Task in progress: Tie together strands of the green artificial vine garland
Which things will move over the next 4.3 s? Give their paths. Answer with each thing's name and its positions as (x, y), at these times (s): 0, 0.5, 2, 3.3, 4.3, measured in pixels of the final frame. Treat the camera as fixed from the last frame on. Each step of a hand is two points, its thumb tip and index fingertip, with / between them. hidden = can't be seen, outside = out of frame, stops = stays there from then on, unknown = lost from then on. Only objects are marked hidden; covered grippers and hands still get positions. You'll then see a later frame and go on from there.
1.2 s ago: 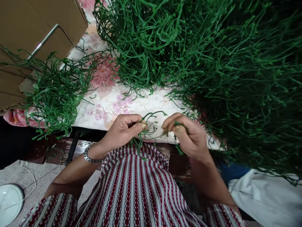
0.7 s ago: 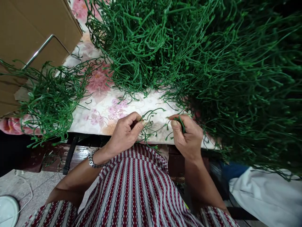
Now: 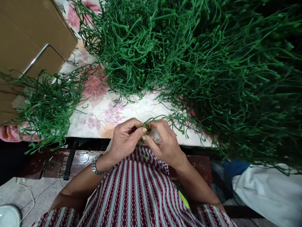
small bunch of green artificial vine strands: (146, 131) (144, 137) (139, 162) (142, 152) (142, 166)
left hand: (145, 128)/(142, 132) (143, 133)/(144, 133) (146, 156)/(139, 161) (134, 140)/(142, 143) (133, 153)/(131, 161)
right hand: (143, 135)/(144, 126) (145, 137)/(145, 137) (145, 157)/(147, 164) (149, 148)/(144, 140) (142, 160)/(150, 159)

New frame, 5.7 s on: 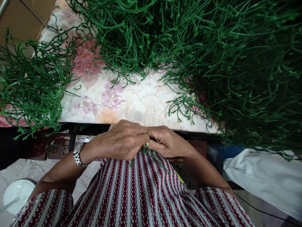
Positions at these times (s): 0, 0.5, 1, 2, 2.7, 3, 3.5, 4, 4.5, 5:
small bunch of green artificial vine strands: (145, 150) (147, 158) (149, 157) (143, 113) (139, 115) (133, 110) (123, 116) outside hidden hidden
left hand: (139, 138)/(138, 145) (147, 144)/(133, 152) (149, 147)/(140, 152) (149, 106)/(146, 112) (143, 103)/(146, 103) (137, 99)/(142, 103) (129, 96)/(128, 109) outside (23, 67)/outside (115, 43)/(121, 24)
right hand: (144, 145)/(152, 145) (149, 150)/(156, 153) (152, 150)/(157, 152) (214, 97)/(220, 77) (146, 114)/(143, 117) (144, 111)/(142, 121) (140, 132)/(141, 136) (190, 95)/(187, 85) (193, 95)/(188, 88) outside

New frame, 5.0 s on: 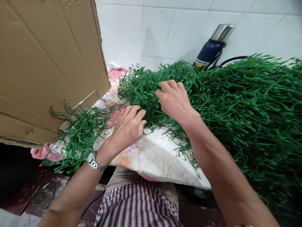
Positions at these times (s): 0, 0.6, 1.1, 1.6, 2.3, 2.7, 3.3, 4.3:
handful of green artificial vine strands: hidden (226, 31) (152, 153) (153, 156) (137, 149) (130, 134) (152, 166) (153, 179)
left hand: (143, 122)/(145, 115) (152, 112)/(153, 104) (151, 110)/(155, 101) (153, 153)/(153, 146) (126, 141)/(128, 134) (122, 117)/(128, 112) (153, 149)/(163, 131) (148, 165)/(147, 173)
right hand: (162, 98)/(158, 98) (258, 10)/(253, 28) (158, 171)/(158, 172) (156, 177)/(155, 179) (157, 157)/(152, 150) (140, 171)/(138, 163) (164, 152)/(159, 147) (159, 170)/(159, 171)

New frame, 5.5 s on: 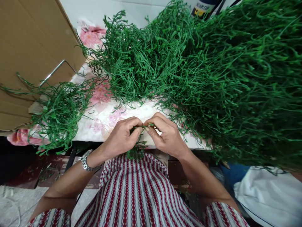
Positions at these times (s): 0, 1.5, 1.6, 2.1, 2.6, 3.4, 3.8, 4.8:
handful of green artificial vine strands: (137, 145) (141, 146) (140, 148) (139, 154) (135, 160) (133, 147) (140, 142) (143, 139)
left hand: (140, 127)/(143, 130) (149, 125)/(152, 128) (149, 127)/(153, 128) (142, 137)/(144, 144) (152, 148)/(149, 158) (150, 124)/(151, 126) (147, 121)/(150, 112) (141, 127)/(144, 129)
right hand: (148, 128)/(144, 127) (155, 129)/(155, 133) (154, 129)/(155, 133) (151, 140)/(158, 144) (156, 153)/(158, 156) (159, 132)/(157, 126) (143, 129)/(144, 127) (145, 131)/(145, 132)

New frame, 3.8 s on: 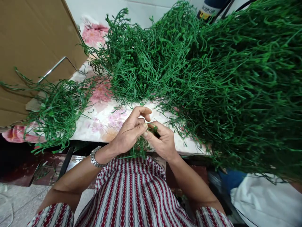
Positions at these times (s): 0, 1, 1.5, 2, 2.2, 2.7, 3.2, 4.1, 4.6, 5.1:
handful of green artificial vine strands: (139, 145) (142, 142) (133, 151) (135, 145) (137, 145) (134, 148) (132, 150) (133, 150) (134, 145) (132, 148)
left hand: (147, 124)/(150, 114) (141, 129)/(144, 132) (141, 143)/(136, 149) (143, 132)/(142, 134) (141, 129)/(140, 131) (141, 136)/(140, 138) (141, 144)/(131, 149) (139, 144)/(125, 146) (140, 134)/(129, 141) (139, 138)/(130, 143)
right hand: (142, 132)/(143, 130) (145, 134)/(145, 135) (143, 144)/(146, 147) (151, 132)/(150, 134) (143, 133)/(144, 131) (142, 139)/(144, 139) (140, 146)/(144, 144) (152, 141)/(150, 145) (140, 136)/(139, 132) (139, 140)/(139, 143)

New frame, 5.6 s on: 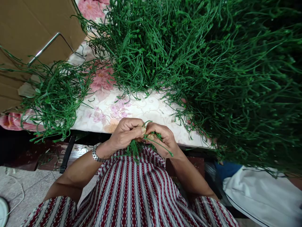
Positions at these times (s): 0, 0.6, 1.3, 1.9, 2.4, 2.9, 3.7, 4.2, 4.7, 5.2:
handful of green artificial vine strands: (137, 145) (143, 137) (142, 137) (138, 132) (141, 133) (141, 139) (132, 148) (141, 137) (144, 137) (144, 136)
left hand: (146, 129)/(136, 137) (150, 126)/(138, 134) (149, 121)/(154, 121) (147, 104)/(146, 112) (146, 125)/(143, 122) (147, 129)/(145, 129) (143, 145)/(134, 148) (146, 125)/(144, 121) (146, 128)/(143, 124) (144, 125)/(142, 127)
right hand: (147, 136)/(145, 138) (165, 118)/(162, 121) (149, 127)/(147, 130) (150, 124)/(147, 119) (147, 125)/(148, 122) (148, 127)/(149, 129) (147, 144)/(149, 148) (145, 129)/(145, 122) (147, 128)/(146, 127) (145, 129)/(145, 124)

